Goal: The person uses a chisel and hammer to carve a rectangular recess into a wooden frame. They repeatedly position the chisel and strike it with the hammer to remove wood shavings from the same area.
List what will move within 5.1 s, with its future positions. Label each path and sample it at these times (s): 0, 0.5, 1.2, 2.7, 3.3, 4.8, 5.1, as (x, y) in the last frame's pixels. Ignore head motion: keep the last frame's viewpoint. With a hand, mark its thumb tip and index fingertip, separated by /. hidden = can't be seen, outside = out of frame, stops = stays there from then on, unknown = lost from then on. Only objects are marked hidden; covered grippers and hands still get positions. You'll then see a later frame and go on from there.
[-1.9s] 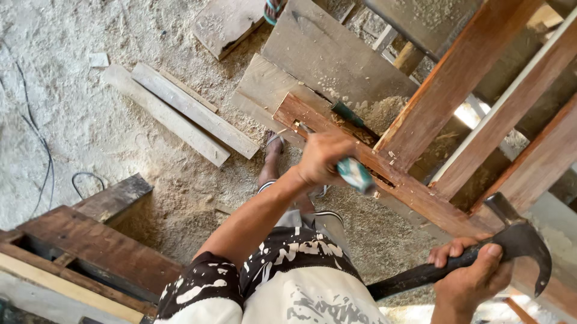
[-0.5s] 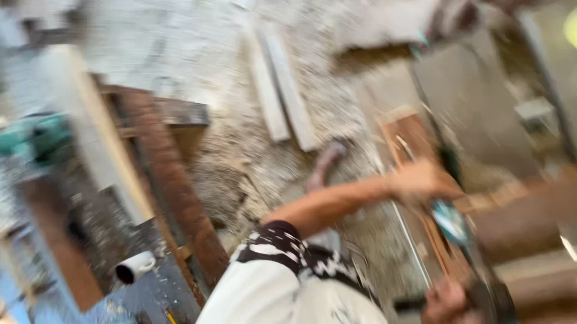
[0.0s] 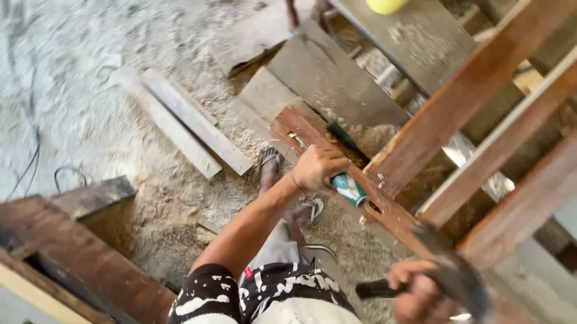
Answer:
chisel with teal and white handle: (335, 176) (344, 178) (276, 129) (269, 135) (242, 130) (273, 127) (273, 131)
black claw hammer: (433, 279) (430, 264) (432, 244) (414, 229) (403, 214) (327, 145) (356, 145)
left hand: (342, 180)/(345, 166) (351, 176)/(348, 171) (294, 133)/(294, 133) (285, 133)/(281, 140) (267, 121)/(264, 133) (288, 130)/(285, 129) (286, 135)/(284, 137)
right hand: (414, 272)/(406, 268) (431, 261)/(428, 258) (441, 237)/(432, 235) (409, 217)/(403, 221) (399, 213)/(395, 213) (304, 174)/(319, 170) (343, 156)/(344, 140)

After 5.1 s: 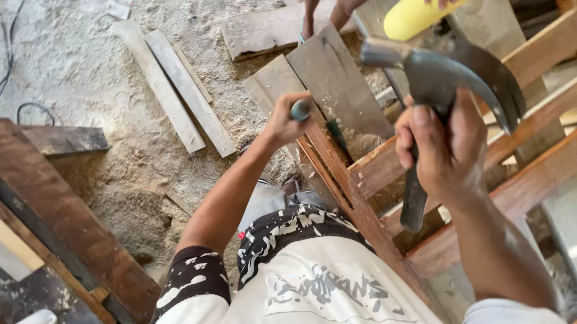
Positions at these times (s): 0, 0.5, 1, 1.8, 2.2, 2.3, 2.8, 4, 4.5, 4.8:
chisel with teal and white handle: (299, 112) (261, 121) (293, 102) (296, 99) (297, 107) (299, 120) (326, 87) (295, 121) (253, 97) (300, 116)
black claw hammer: (429, 108) (474, 164) (450, 161) (372, 123) (368, 119) (390, 109) (419, 127) (402, 205) stops
left hand: (310, 119)/(308, 120) (285, 118)/(287, 119) (308, 111)/(304, 113) (310, 109)/(313, 107) (305, 117)/(307, 115) (307, 115)/(305, 111) (323, 103)/(336, 91) (293, 122)/(288, 124) (267, 107)/(261, 108) (308, 129)/(309, 122)
right hand: (420, 114)/(414, 106) (478, 158)/(465, 149) (451, 166)/(440, 157) (348, 131)/(356, 118) (349, 126)/(355, 120) (358, 115)/(370, 121) (408, 135)/(406, 129) (393, 199)/(388, 201) (392, 196)/(387, 200) (392, 203)/(387, 205)

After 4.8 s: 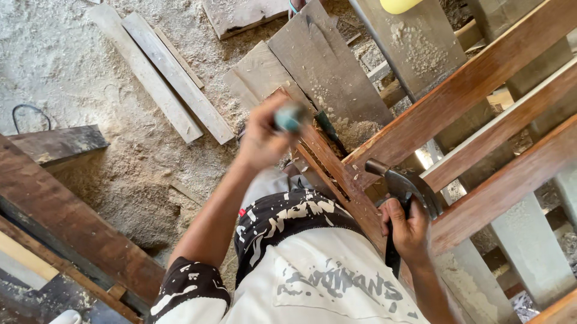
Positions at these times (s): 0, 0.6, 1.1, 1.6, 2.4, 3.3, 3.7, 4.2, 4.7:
chisel with teal and white handle: (288, 120) (345, 191) (343, 179) (338, 174) (339, 173) (339, 173) (334, 175) (335, 164) (330, 178)
black claw hammer: (400, 203) (404, 207) (404, 238) (418, 271) (382, 247) (399, 228) (399, 244) (401, 250) (402, 238)
left hand: (298, 132)/(298, 126) (348, 195)/(355, 184) (346, 186)/(352, 173) (338, 181)/(346, 169) (342, 179)/(351, 165) (337, 180)/(342, 170) (342, 175)/(339, 170) (331, 171)/(337, 168) (335, 193)/(335, 174)
right hand: (392, 203)/(388, 204) (391, 196)/(394, 191) (393, 230)/(394, 227) (411, 272)/(404, 260) (368, 243)/(362, 254) (389, 217)/(383, 215) (399, 242)/(392, 243) (400, 248)/(392, 248) (405, 239)/(399, 240)

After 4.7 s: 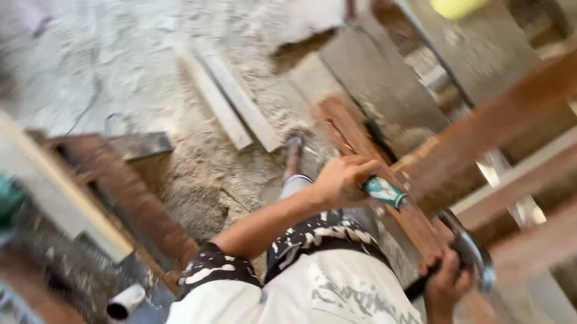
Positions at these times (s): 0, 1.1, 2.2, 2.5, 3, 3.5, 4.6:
chisel with teal and white handle: (368, 184) (287, 120) (313, 111) (308, 137) (295, 109) (311, 106) (243, 111)
black claw hammer: (451, 254) (451, 212) (341, 112) (413, 129) (420, 146) (398, 132) (415, 208)
left hand: (374, 199)/(373, 179) (310, 115)/(307, 119) (330, 123)/(329, 117) (321, 139)/(320, 137) (313, 121)/(310, 117) (321, 112)/(320, 115) (261, 120)/(256, 116)
right hand: (453, 255)/(447, 256) (445, 218)/(444, 205) (354, 137)/(358, 98) (414, 146)/(425, 112) (419, 158)/(431, 124) (406, 159)/(419, 120) (409, 213)/(418, 190)

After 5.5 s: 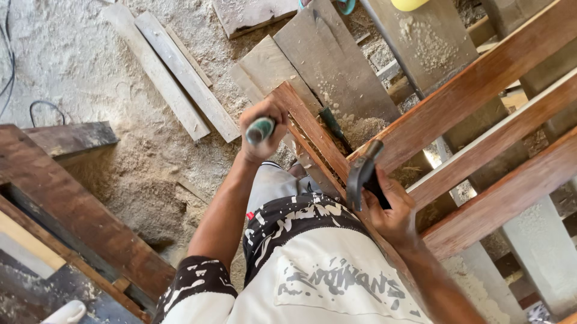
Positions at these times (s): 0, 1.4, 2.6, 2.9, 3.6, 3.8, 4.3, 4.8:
chisel with teal and white handle: (262, 128) (315, 59) (342, 191) (339, 182) (329, 193) (327, 192) (332, 187) (337, 183)
black claw hammer: (368, 178) (398, 171) (377, 164) (374, 182) (369, 276) (363, 285) outside (343, 268)
left hand: (281, 126)/(276, 125) (317, 75)/(324, 68) (347, 191)/(358, 183) (346, 186)/(356, 177) (330, 202)/(340, 193) (331, 198)/(338, 191) (340, 196)/(344, 185) (342, 194)/(351, 182)
right hand: (366, 192)/(377, 167) (390, 148)/(383, 148) (371, 180)/(389, 165) (367, 194)/(383, 181) (369, 270)/(359, 265) (360, 283)/(356, 275) outside (340, 278)/(332, 277)

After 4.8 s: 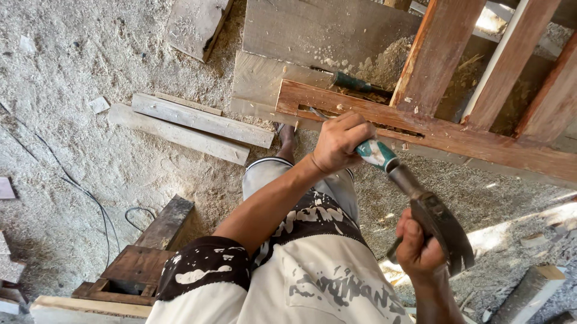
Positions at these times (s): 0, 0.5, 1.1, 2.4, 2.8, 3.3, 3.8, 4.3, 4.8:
chisel with teal and white handle: (361, 145) (358, 146) (363, 147) (374, 137) (284, 126) (332, 126) (380, 149) (369, 139) (366, 129)
black claw hammer: (424, 221) (468, 243) (431, 214) (440, 194) (455, 197) (472, 206) (476, 202) (480, 197) (465, 184)
left hand: (375, 150)/(372, 136) (374, 145)/(369, 132) (375, 142)/(371, 131) (387, 120)/(382, 122) (307, 116)/(303, 117) (351, 121)/(340, 121) (402, 145)/(399, 138) (388, 132)/(379, 129) (386, 126)/(374, 115)
right hand: (424, 235)/(419, 234) (471, 242)/(450, 233) (422, 210)/(426, 213) (440, 185)/(433, 185) (463, 186)/(455, 187) (485, 197)/(473, 198) (490, 193)/(476, 193) (486, 192)/(475, 191) (458, 178)/(458, 182)

